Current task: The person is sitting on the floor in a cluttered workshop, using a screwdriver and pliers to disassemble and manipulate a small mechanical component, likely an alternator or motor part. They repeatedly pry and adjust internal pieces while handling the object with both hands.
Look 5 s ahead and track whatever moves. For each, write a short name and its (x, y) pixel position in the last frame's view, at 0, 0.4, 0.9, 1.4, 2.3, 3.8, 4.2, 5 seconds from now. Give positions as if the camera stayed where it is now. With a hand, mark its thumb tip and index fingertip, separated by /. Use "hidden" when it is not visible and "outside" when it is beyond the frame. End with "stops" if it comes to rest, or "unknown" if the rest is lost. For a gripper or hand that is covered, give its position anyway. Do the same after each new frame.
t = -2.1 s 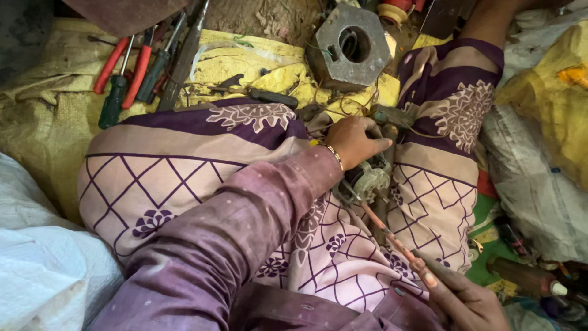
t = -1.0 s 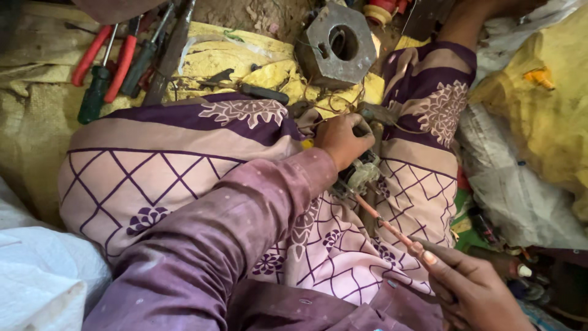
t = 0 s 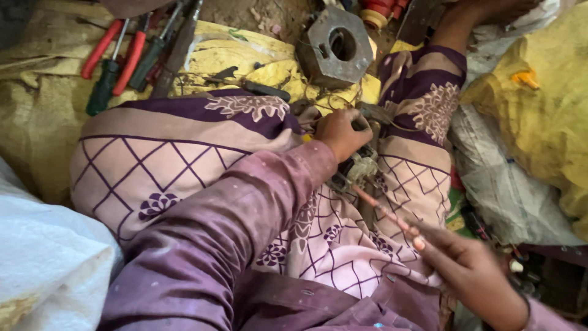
long red-handled screwdriver: (389, 215) (383, 236) (387, 225) (386, 221) (390, 216) (390, 221) (391, 216) (388, 217)
right hand: (421, 250)/(411, 226) (411, 272)/(399, 246) (420, 260)/(408, 241) (420, 256)/(407, 238) (423, 249)/(405, 226) (421, 249)/(408, 239) (418, 242)/(416, 231) (410, 253)/(410, 226)

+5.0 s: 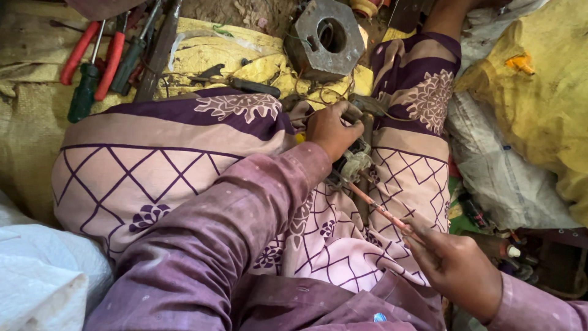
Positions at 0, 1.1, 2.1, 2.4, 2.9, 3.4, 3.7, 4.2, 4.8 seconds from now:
small metal electric motor: (351, 162) hidden (341, 168) stops
long red-handled screwdriver: (384, 212) (380, 238) (377, 258) (375, 244) (381, 255) (389, 256) stops
left hand: (362, 124)/(357, 117) (384, 168)/(378, 171) (367, 245)/(377, 233) (366, 244)/(381, 227) (364, 244)/(370, 233) (375, 249)/(376, 235) (378, 258)/(390, 236) (383, 259)/(390, 243) (382, 251)/(387, 237)
right hand: (408, 248)/(407, 221) (394, 257)/(379, 228) (380, 286)/(388, 254) (393, 279)/(382, 249) (378, 288)/(402, 248) (397, 297)/(420, 259) (402, 286)/(395, 280) (396, 304)/(399, 272) (399, 284)/(407, 259)

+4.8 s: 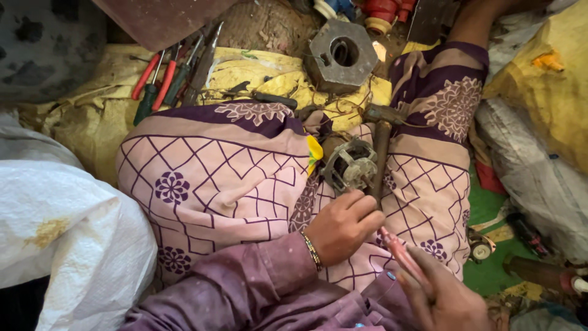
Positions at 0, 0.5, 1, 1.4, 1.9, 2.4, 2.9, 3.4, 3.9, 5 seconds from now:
small metal electric motor: (352, 165) (352, 165) (352, 165) (352, 165) (352, 165) (352, 165) (352, 165) (352, 165) (352, 165) (379, 163)
long red-handled screwdriver: (390, 242) (386, 255) (373, 242) (375, 245) (378, 245) (376, 245) (373, 241) (381, 241) (384, 241) (388, 242)
long thin metal bolt: hidden hidden hidden hidden hidden hidden (312, 163) (318, 131) (334, 117) hidden
left hand: (377, 233)/(382, 220) (375, 247)/(376, 237) (325, 185)/(335, 169) (328, 183)/(331, 170) (330, 185)/(330, 174) (343, 197)/(345, 185) (289, 163)/(287, 153) (312, 141)/(305, 128) (327, 138)/(322, 130) (412, 172)/(412, 140)
right hand: (403, 273)/(411, 247) (393, 283)/(395, 255) (397, 263)/(398, 254) (401, 261)/(396, 255) (403, 261)/(398, 253) (400, 258)/(397, 252) (403, 257)/(401, 251) (415, 258)/(409, 253) (423, 259)/(416, 253) (430, 259)/(420, 255)

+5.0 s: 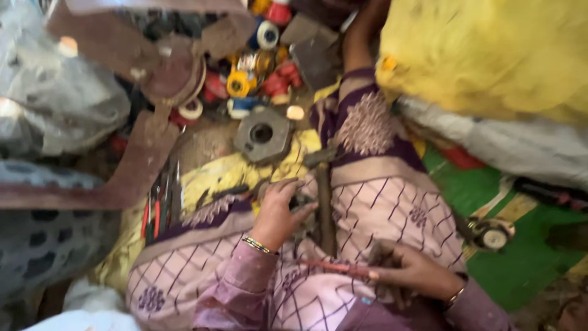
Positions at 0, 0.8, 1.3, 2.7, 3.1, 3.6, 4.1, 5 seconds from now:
small metal electric motor: (300, 207) (248, 214) (253, 213) (254, 221) (258, 222) (254, 221) stops
long red-handled screwdriver: (349, 269) (333, 288) (325, 281) stops
left hand: (316, 206)/(303, 181) (222, 207)/(220, 205) (230, 209)/(222, 205) (246, 211)/(243, 202) (250, 200)/(242, 193) (251, 204)/(243, 197) (250, 197)/(243, 196) (253, 204)/(243, 196)
right hand: (375, 274)/(373, 273) (353, 305)/(350, 296) (260, 177)/(258, 172) (282, 199)/(276, 193) (276, 206)/(276, 201) (274, 209)/(268, 204) stops

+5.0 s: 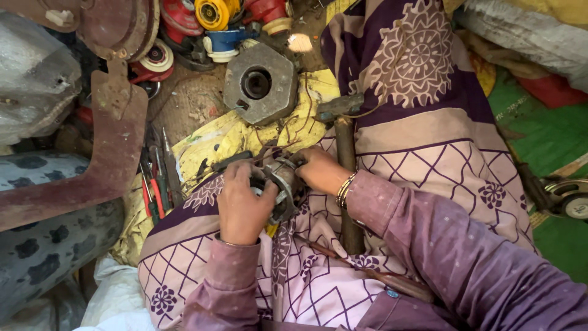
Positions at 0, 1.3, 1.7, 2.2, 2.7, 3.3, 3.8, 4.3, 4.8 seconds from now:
small metal electric motor: (277, 187) (274, 190) (276, 195) (274, 190) (282, 193) (282, 193) (278, 202) (274, 200) (272, 199)
left hand: (270, 181)/(256, 172) (265, 188)/(257, 183) (271, 196)/(267, 189) (269, 188)/(263, 182) (283, 203)/(276, 194) (287, 207)/(274, 184) (278, 205)/(268, 184) (259, 192)/(247, 165) (257, 193)/(250, 171)
right hand: (300, 170)/(292, 162) (299, 174)/(297, 162) (298, 173)/(301, 165) (293, 171)/(300, 164) (300, 176)/(305, 165) (298, 172)/(307, 164) (290, 193)/(276, 185) (281, 194)/(281, 189) (282, 191)/(278, 190)

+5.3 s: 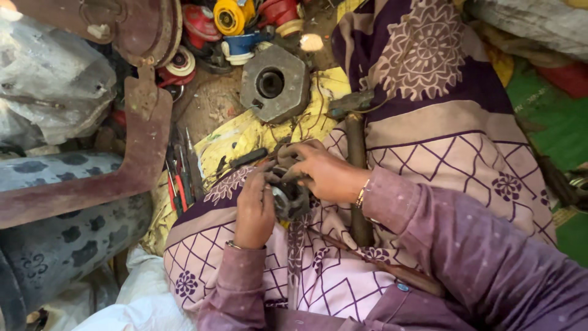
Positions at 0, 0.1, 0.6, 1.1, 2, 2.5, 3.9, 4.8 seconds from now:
small metal electric motor: (286, 191) (286, 192) (290, 196) (286, 196) (288, 199) (284, 197) (319, 207) (320, 197)
left hand: (267, 185)/(270, 170) (268, 184)/(269, 169) (274, 187)/(273, 179) (278, 190)/(273, 181) (278, 188)/(276, 172) (279, 202)/(275, 177) (301, 168)/(312, 161) (304, 155)/(317, 161)
right hand: (302, 186)/(286, 182) (299, 188)/(285, 183) (293, 188)/(290, 179) (294, 190)/(288, 182) (296, 190)/(289, 180) (290, 187)/(284, 175) (319, 189)/(330, 184) (315, 180)/(317, 172)

